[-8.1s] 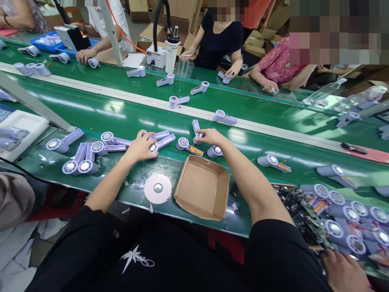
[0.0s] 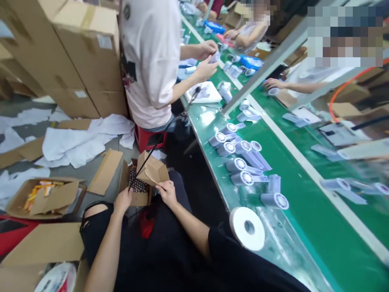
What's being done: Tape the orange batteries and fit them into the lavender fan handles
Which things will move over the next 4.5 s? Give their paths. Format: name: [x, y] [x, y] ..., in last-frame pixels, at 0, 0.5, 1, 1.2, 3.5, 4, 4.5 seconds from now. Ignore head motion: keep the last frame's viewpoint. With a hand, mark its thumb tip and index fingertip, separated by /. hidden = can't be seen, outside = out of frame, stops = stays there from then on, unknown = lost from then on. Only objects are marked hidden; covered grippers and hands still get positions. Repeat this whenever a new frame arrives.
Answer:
shallow cardboard tray: [152, 170] [153, 167] [164, 159] [177, 168] [143, 172] [127, 178] [110, 184]
black electric screwdriver with cable: hidden [207, 104] [253, 92] [236, 82] hidden hidden hidden
left hand: [132, 190]/[131, 193] [157, 197]/[151, 192] [196, 154]/[188, 154] [207, 136]/[203, 132] [110, 187]/[112, 189] [105, 186]/[107, 187] [127, 185]/[130, 187]
right hand: [155, 185]/[154, 188] [165, 184]/[162, 186] [187, 178]/[180, 177] [196, 179]/[189, 175] [142, 165]/[142, 158] unknown

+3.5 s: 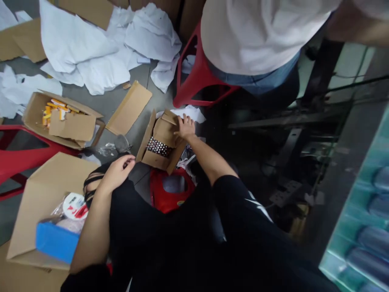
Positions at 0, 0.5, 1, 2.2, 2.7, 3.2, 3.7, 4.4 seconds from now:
shallow cardboard tray: [167, 128] [149, 126] [131, 124] stops
left hand: [133, 162]/[134, 160] [126, 157]/[128, 156] [155, 161]/[157, 163] [164, 137]/[160, 128] [160, 156]/[162, 151] [162, 131]/[159, 125] stops

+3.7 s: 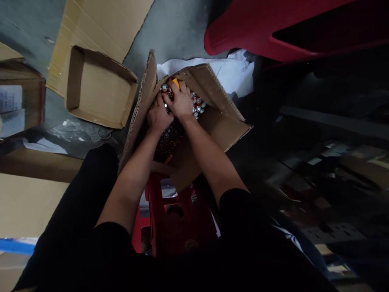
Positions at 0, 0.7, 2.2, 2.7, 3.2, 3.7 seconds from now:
handful of orange batteries: [171, 89] [182, 96] [122, 95] stops
single orange battery: hidden hidden outside outside [52, 32] hidden
left hand: [171, 111]/[162, 91] [171, 110]/[168, 92] [93, 97]/[93, 84] [63, 5]/outside [78, 73]/[81, 62] [123, 105]/[126, 103]
right hand: [165, 94]/[169, 83] [175, 105]/[174, 92] [115, 95]/[108, 76] [165, 105]/[165, 96] [164, 107]/[167, 100] [170, 103]/[168, 103]

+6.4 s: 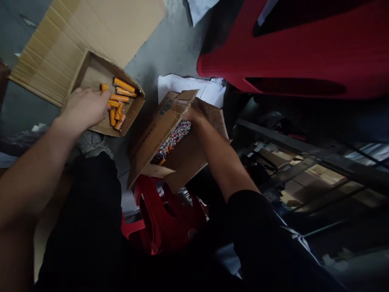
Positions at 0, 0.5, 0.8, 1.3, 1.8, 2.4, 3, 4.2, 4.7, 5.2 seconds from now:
handful of orange batteries: hidden [188, 143] [184, 157] [103, 100] [103, 82] stops
handful of orange batteries: hidden hidden hidden hidden hidden [180, 151] [108, 115] hidden hidden [103, 99]
left hand: [118, 106]/[109, 104] [159, 129]/[159, 129] [161, 129]/[166, 122] [92, 91]/[106, 89] [115, 104]/[103, 88] [133, 121]/[133, 106] [95, 90]/[109, 96] unknown

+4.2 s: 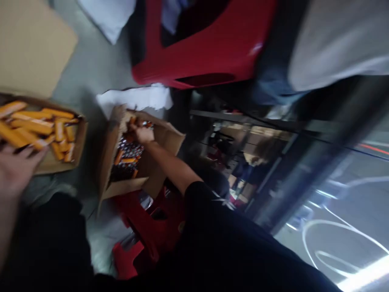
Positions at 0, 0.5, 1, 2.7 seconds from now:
right hand: [134, 131]/[130, 125] [137, 137]/[131, 136] [132, 135]/[131, 133] [350, 265]/[339, 243]

